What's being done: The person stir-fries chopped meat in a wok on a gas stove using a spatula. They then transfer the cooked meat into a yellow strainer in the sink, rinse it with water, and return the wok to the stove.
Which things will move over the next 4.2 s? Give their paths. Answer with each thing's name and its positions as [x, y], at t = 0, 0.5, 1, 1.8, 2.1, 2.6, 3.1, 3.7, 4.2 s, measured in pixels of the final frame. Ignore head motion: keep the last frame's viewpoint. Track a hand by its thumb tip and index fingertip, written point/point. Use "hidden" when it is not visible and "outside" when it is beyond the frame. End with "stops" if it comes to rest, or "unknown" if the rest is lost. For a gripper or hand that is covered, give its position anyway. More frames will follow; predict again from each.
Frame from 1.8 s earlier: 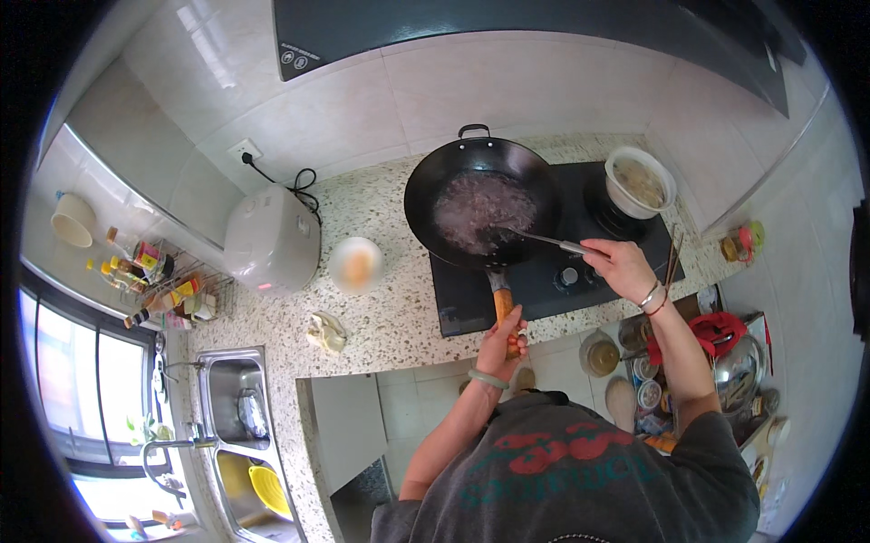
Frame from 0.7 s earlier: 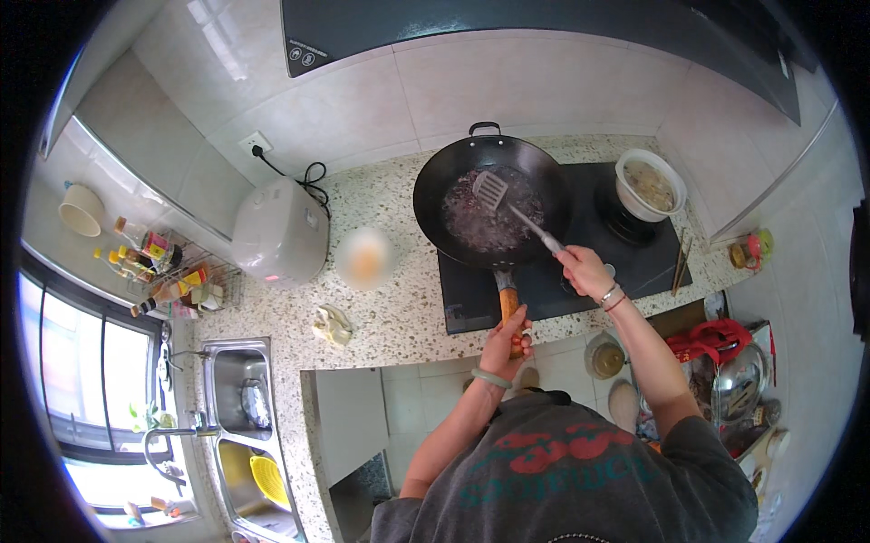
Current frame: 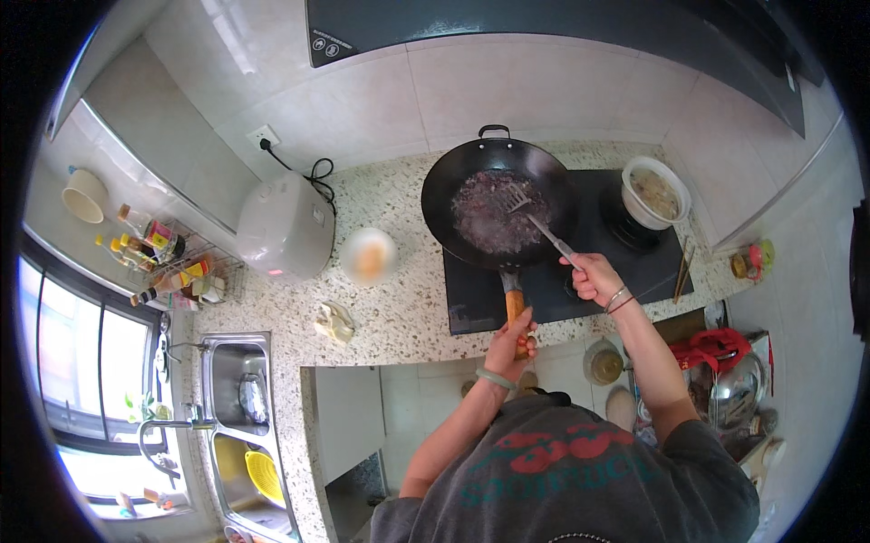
slotted metal spatula: [544, 229] [587, 215] [555, 216] [565, 264] [561, 228] [517, 257] [531, 196] [511, 207] [533, 212]
right hand: [574, 255]/[565, 264] [612, 248]/[611, 238] [594, 250]/[591, 238] [608, 285]/[598, 267] [607, 262]/[602, 242] [560, 285]/[552, 265] [560, 223]/[554, 206] [546, 243]/[540, 225] [566, 246]/[561, 229]

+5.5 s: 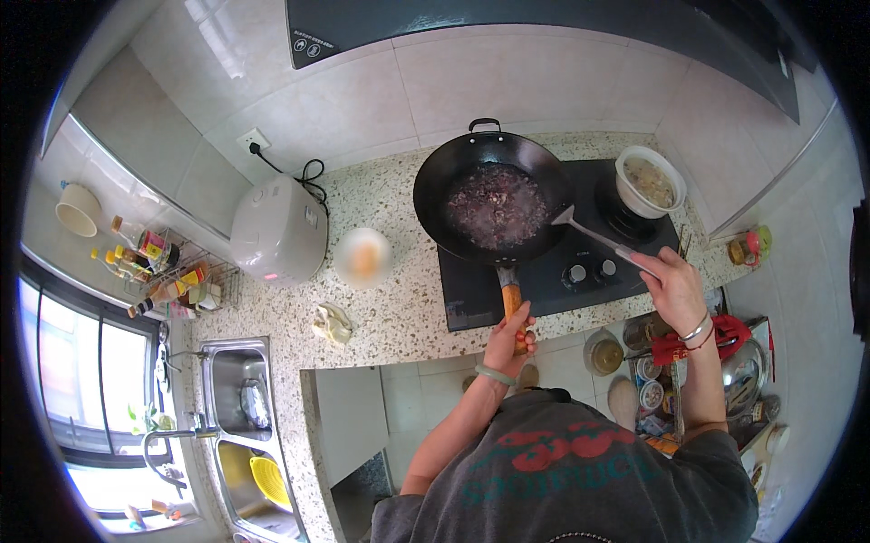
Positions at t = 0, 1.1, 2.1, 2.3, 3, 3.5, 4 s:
slotted metal spatula: [601, 239] [574, 215] [547, 226] [549, 239] [561, 229] [565, 243] [572, 256]
right hand: [646, 276]/[638, 257] [600, 241]/[594, 247] [581, 262]/[578, 243] [588, 275]/[583, 255] [605, 264]/[600, 244] [616, 271]/[612, 252] [623, 280]/[618, 264]

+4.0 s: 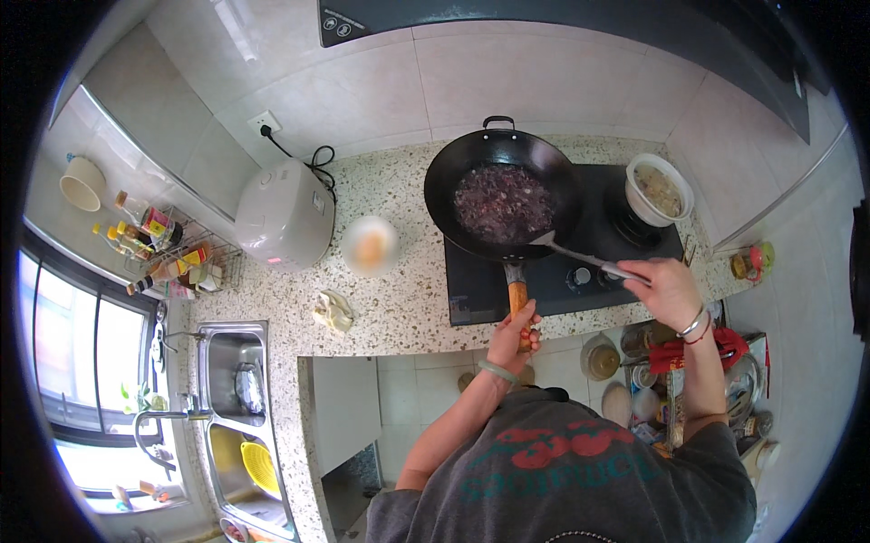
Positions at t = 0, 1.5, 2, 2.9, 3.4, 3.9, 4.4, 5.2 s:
slotted metal spatula: [580, 257] [570, 229] [528, 198] [520, 199] [552, 211] [564, 226] [602, 240] [569, 213]
right hand: [629, 284]/[625, 268] [595, 253]/[596, 241] [552, 232]/[551, 218] [547, 231]/[546, 215] [583, 245]/[581, 228] [598, 260]/[599, 245] [648, 276]/[646, 258] [601, 245]/[601, 230]

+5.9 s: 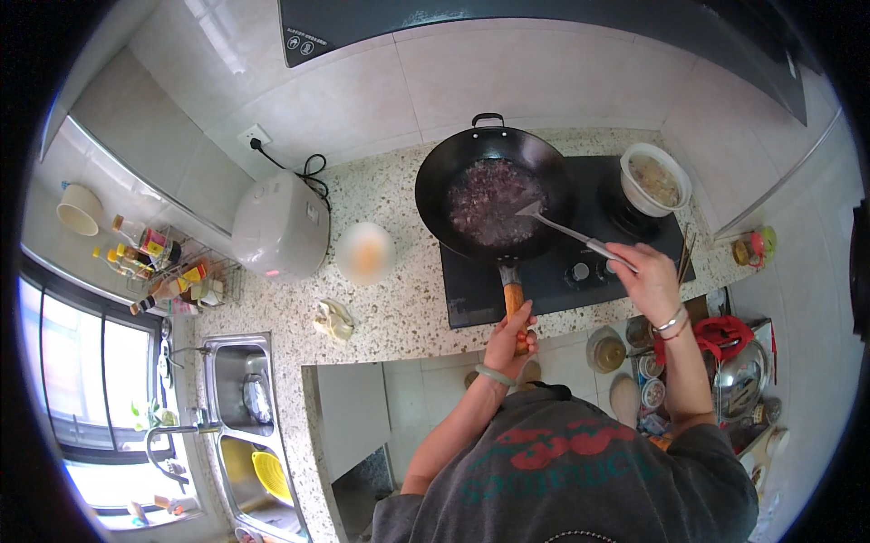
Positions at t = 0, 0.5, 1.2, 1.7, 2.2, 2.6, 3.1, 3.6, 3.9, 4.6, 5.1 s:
slotted metal spatula: [571, 233] [547, 251] [544, 230] [557, 261] [533, 212] [539, 222] [527, 219] [547, 241] [557, 225] [547, 227] [594, 246]
right hand: [617, 264]/[615, 249] [590, 277]/[588, 262] [587, 259]/[586, 243] [603, 288]/[600, 272] [561, 240]/[560, 225] [578, 254]/[576, 238] [570, 254]/[564, 236] [590, 279]/[584, 261] [598, 259]/[593, 246] [583, 262]/[575, 265] [642, 282]/[639, 261]

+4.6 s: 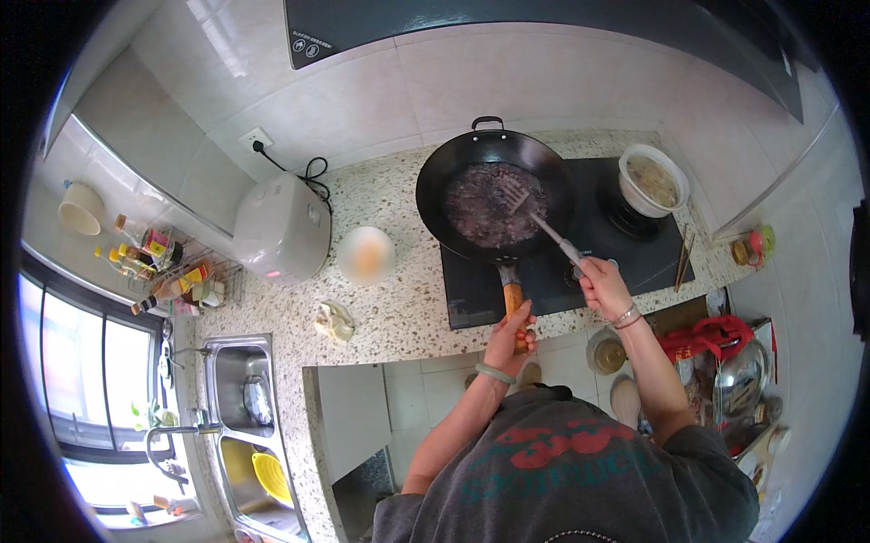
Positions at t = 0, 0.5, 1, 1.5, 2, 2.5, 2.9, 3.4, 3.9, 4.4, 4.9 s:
slotted metal spatula: [546, 228] [593, 245] [578, 237] [563, 212] [547, 224] [544, 232] [534, 246] [538, 229] [538, 227] [525, 250] [525, 250]
right hand: [582, 262]/[574, 265] [641, 280]/[637, 259] [622, 266]/[621, 247] [600, 239]/[594, 236] [602, 264]/[593, 253] [585, 278]/[581, 259] [559, 296]/[562, 269] [576, 268]/[564, 266] [573, 270]/[564, 264] [564, 279]/[569, 273] [570, 266]/[584, 265]

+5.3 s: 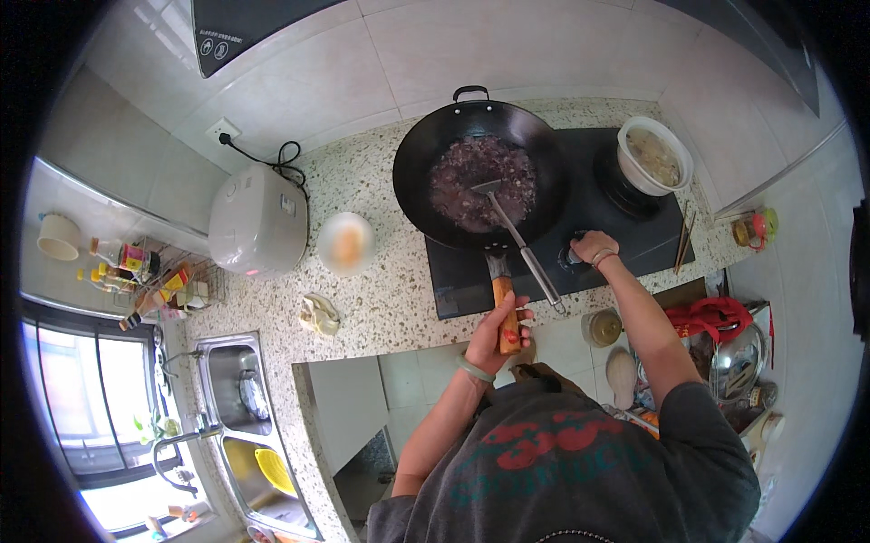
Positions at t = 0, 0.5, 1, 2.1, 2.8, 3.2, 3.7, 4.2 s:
black wok with wooden handle: [481, 175] [478, 176] [477, 183] [266, 473] [270, 516] stops
slotted metal spatula: [515, 236] [515, 236] [515, 236] [515, 236] [316, 438] [281, 419] [293, 433] [314, 434]
chopped meat: [483, 183] [481, 186] [480, 193] [271, 483] [271, 524] [263, 519] [252, 522] [244, 519]
left hand: [506, 296]/[526, 301] [523, 295]/[517, 309] [531, 312]/[521, 326] [388, 511]/[390, 513] [345, 521]/[347, 522] [325, 506]/[328, 507] [313, 505]/[314, 505] [297, 501]/[300, 501]
right hand: [573, 239]/[584, 244] [532, 288]/[503, 306] [530, 293]/[496, 324] [374, 501]/[391, 518] [295, 482]/[304, 481] [259, 443]/[262, 431] [260, 439]/[260, 427] [268, 437]/[271, 425]

